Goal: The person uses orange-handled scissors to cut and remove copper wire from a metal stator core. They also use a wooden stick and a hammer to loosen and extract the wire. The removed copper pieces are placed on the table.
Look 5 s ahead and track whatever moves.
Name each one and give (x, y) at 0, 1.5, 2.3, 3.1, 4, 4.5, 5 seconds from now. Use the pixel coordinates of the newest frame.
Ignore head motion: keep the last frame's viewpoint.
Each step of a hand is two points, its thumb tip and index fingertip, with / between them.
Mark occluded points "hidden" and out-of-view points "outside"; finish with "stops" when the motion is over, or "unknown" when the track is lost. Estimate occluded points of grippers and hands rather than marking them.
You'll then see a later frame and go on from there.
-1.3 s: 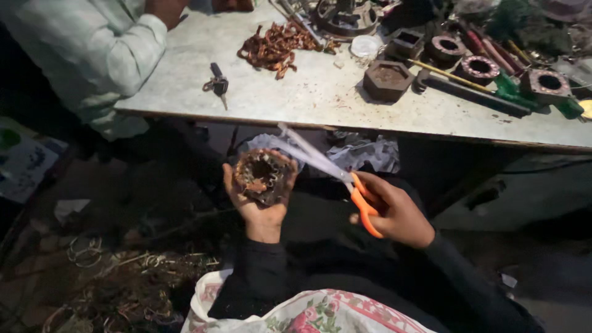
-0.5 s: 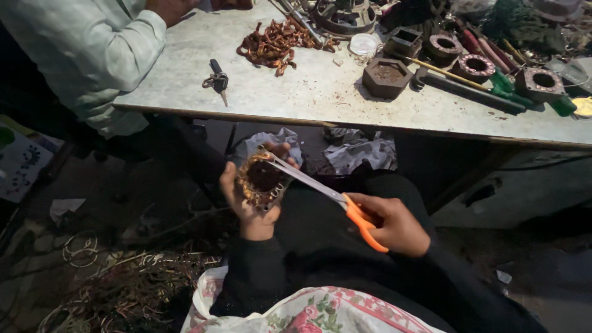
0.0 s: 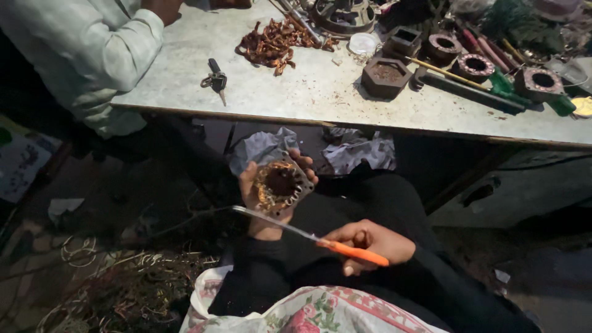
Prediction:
metal stator core with copper windings: (281, 185) (258, 184) (282, 198) (279, 178) (264, 176) (280, 165) (260, 158)
orange-handled scissors: (317, 240) (319, 233) (322, 230) (331, 199) (329, 86) stops
long yellow screwdriver with green handle: (453, 76) (453, 76) (453, 76) (453, 76) (453, 76) (448, 77) (412, 146)
left hand: (250, 162)/(294, 152) (217, 199)/(244, 152) (257, 219)/(262, 163) (266, 173)/(270, 153) (227, 169)/(259, 152) (232, 158)/(277, 141) (208, 172)/(247, 135)
right hand: (345, 273)/(320, 245) (375, 235)/(323, 267) (361, 247)/(320, 261) (334, 226)/(337, 199) (407, 76)/(408, 72) (484, 87)/(485, 81) (431, 187)/(426, 160)

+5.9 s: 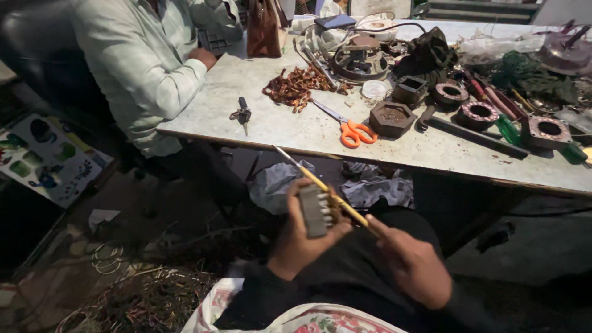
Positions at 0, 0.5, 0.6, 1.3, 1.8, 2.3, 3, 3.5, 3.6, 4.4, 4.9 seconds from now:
metal stator core with copper windings: (317, 210) (342, 209) (346, 203) (404, 141) (405, 135) (408, 140) stops
long yellow screwdriver with green handle: (340, 202) (367, 203) (374, 199) (438, 134) (439, 129) (439, 137) (438, 147) (434, 138) (434, 134) (429, 140) (425, 149)
left hand: (343, 230)/(309, 185) (356, 230)/(332, 179) (362, 223)/(337, 174) (418, 156)/(395, 120) (414, 146)/(402, 116) (417, 149)/(399, 124) (410, 122)/(424, 120) (395, 113)/(425, 122) (395, 115)/(421, 124) (388, 111)/(417, 121) (401, 110)/(409, 121)
right hand: (385, 252)/(372, 217) (401, 248)/(394, 221) (404, 244)/(396, 217) (431, 186)/(431, 176) (421, 186)/(410, 185) (419, 188)/(410, 194) (431, 193)/(425, 199) (433, 189)/(422, 200) (433, 187)/(422, 198) (441, 189)/(438, 198) (440, 193)/(433, 200)

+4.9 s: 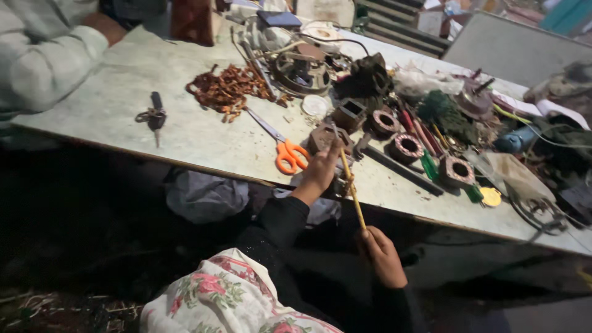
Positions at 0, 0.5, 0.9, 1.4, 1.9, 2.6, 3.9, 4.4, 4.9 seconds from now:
metal stator core with copper windings: (341, 173) (331, 173) (331, 173) (325, 171) (308, 167) (303, 167) (305, 169) (306, 170) (303, 167)
orange-handled scissors: (279, 141) (272, 139) (244, 130) stops
long yellow screwdriver with green handle: (355, 199) (338, 185) (334, 191) (330, 193) (330, 264) (403, 253) (419, 198) (408, 167) (406, 168)
left hand: (336, 140)/(343, 149) (293, 171)/(289, 165) (309, 174)/(298, 148) (328, 176)/(313, 149) (301, 159)/(295, 144) (304, 174)/(303, 156) (309, 169)/(304, 167) (310, 190)/(297, 141) (304, 188)/(292, 146)
right hand: (364, 231)/(356, 236) (347, 224)/(337, 228) (338, 219)/(331, 225) (333, 215)/(327, 224) (346, 298)/(338, 298) (371, 277)/(368, 271) (439, 238)/(435, 218) (403, 182)/(398, 176) (314, 180)/(312, 165)

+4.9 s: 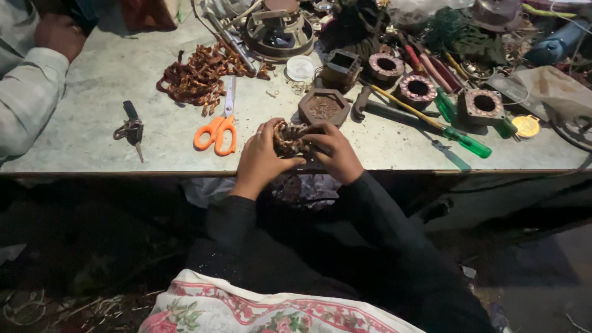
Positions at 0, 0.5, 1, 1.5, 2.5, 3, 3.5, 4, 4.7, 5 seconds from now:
metal stator core with copper windings: (292, 140) (290, 138) (290, 136) (290, 138) (288, 137) (293, 137) (292, 135) (298, 131) (262, 123) (281, 131)
claw hammer with dark handle: (400, 116) (400, 116) (400, 116) (400, 116) (400, 116) (400, 116) (400, 116) (413, 108) (400, 108) (426, 97)
left hand: (302, 161)/(278, 119) (298, 157)/(276, 119) (299, 157)/(274, 121) (295, 157)/(277, 121) (300, 149)/(274, 120) (310, 154)/(274, 121) (308, 152)/(275, 119) (316, 150)/(276, 110) (285, 131)/(232, 99) (298, 135)/(272, 106)
right hand: (308, 151)/(302, 135) (306, 147)/(307, 140) (311, 150)/(309, 140) (305, 135)/(303, 127) (301, 154)/(302, 145) (334, 110)/(340, 100) (339, 160)/(346, 149) (437, 129)/(442, 108) (421, 124)/(425, 115) (423, 137)/(425, 123)

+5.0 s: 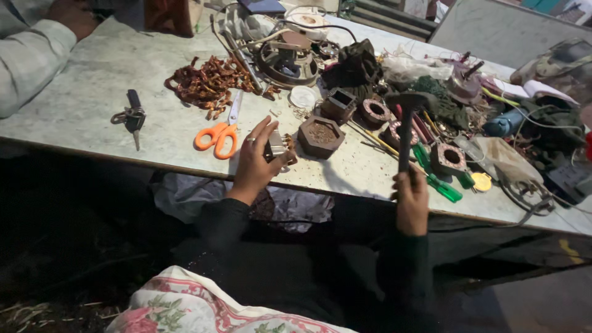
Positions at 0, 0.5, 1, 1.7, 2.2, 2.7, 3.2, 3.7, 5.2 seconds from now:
claw hammer with dark handle: (405, 143) (351, 165) (349, 157) (364, 169) (374, 171) (395, 174) (395, 174) (389, 174) (304, 177)
left hand: (293, 154)/(275, 123) (265, 140)/(266, 121) (264, 140)/(267, 121) (266, 136)/(268, 117) (284, 134)/(257, 112) (278, 133)/(263, 122) (277, 132)/(268, 119) (273, 137)/(265, 115) (266, 135)/(266, 119)
right hand: (400, 177)/(402, 165) (347, 217)/(371, 182) (347, 213)/(364, 166) (321, 207)/(338, 167) (380, 193)/(388, 177) (335, 164)/(339, 143) (319, 160)/(322, 144) (393, 184)/(397, 170) (305, 205)/(309, 162)

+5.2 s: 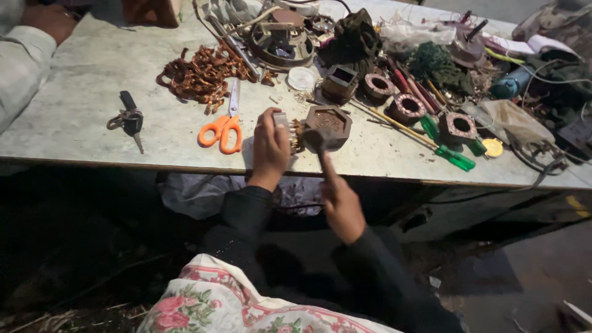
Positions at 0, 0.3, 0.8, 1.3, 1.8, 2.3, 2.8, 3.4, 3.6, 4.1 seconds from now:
metal stator core with copper windings: (287, 132) (284, 132) (284, 136) (285, 139) (284, 139) (285, 139) (286, 144) (291, 148) (293, 146) (297, 144)
claw hammer with dark handle: (327, 168) (421, 144) (409, 155) (374, 132) (386, 132) (394, 149) (410, 153) (414, 156) stops
left hand: (279, 127)/(277, 111) (275, 126)/(275, 110) (274, 130)/(275, 116) (274, 130)/(277, 114) (273, 129)/(276, 113) (272, 129)/(281, 114) (275, 130)/(291, 117) (293, 131)/(294, 121) (293, 131)/(294, 120) (304, 133)/(296, 115)
right hand: (326, 195)/(328, 152) (392, 183)/(428, 154) (367, 186)/(408, 150) (337, 169)/(361, 118) (355, 164)/(381, 117) (382, 156)/(386, 140) (406, 148)/(408, 135) (401, 147)/(404, 138) (347, 166)/(346, 158) (383, 155)/(382, 146)

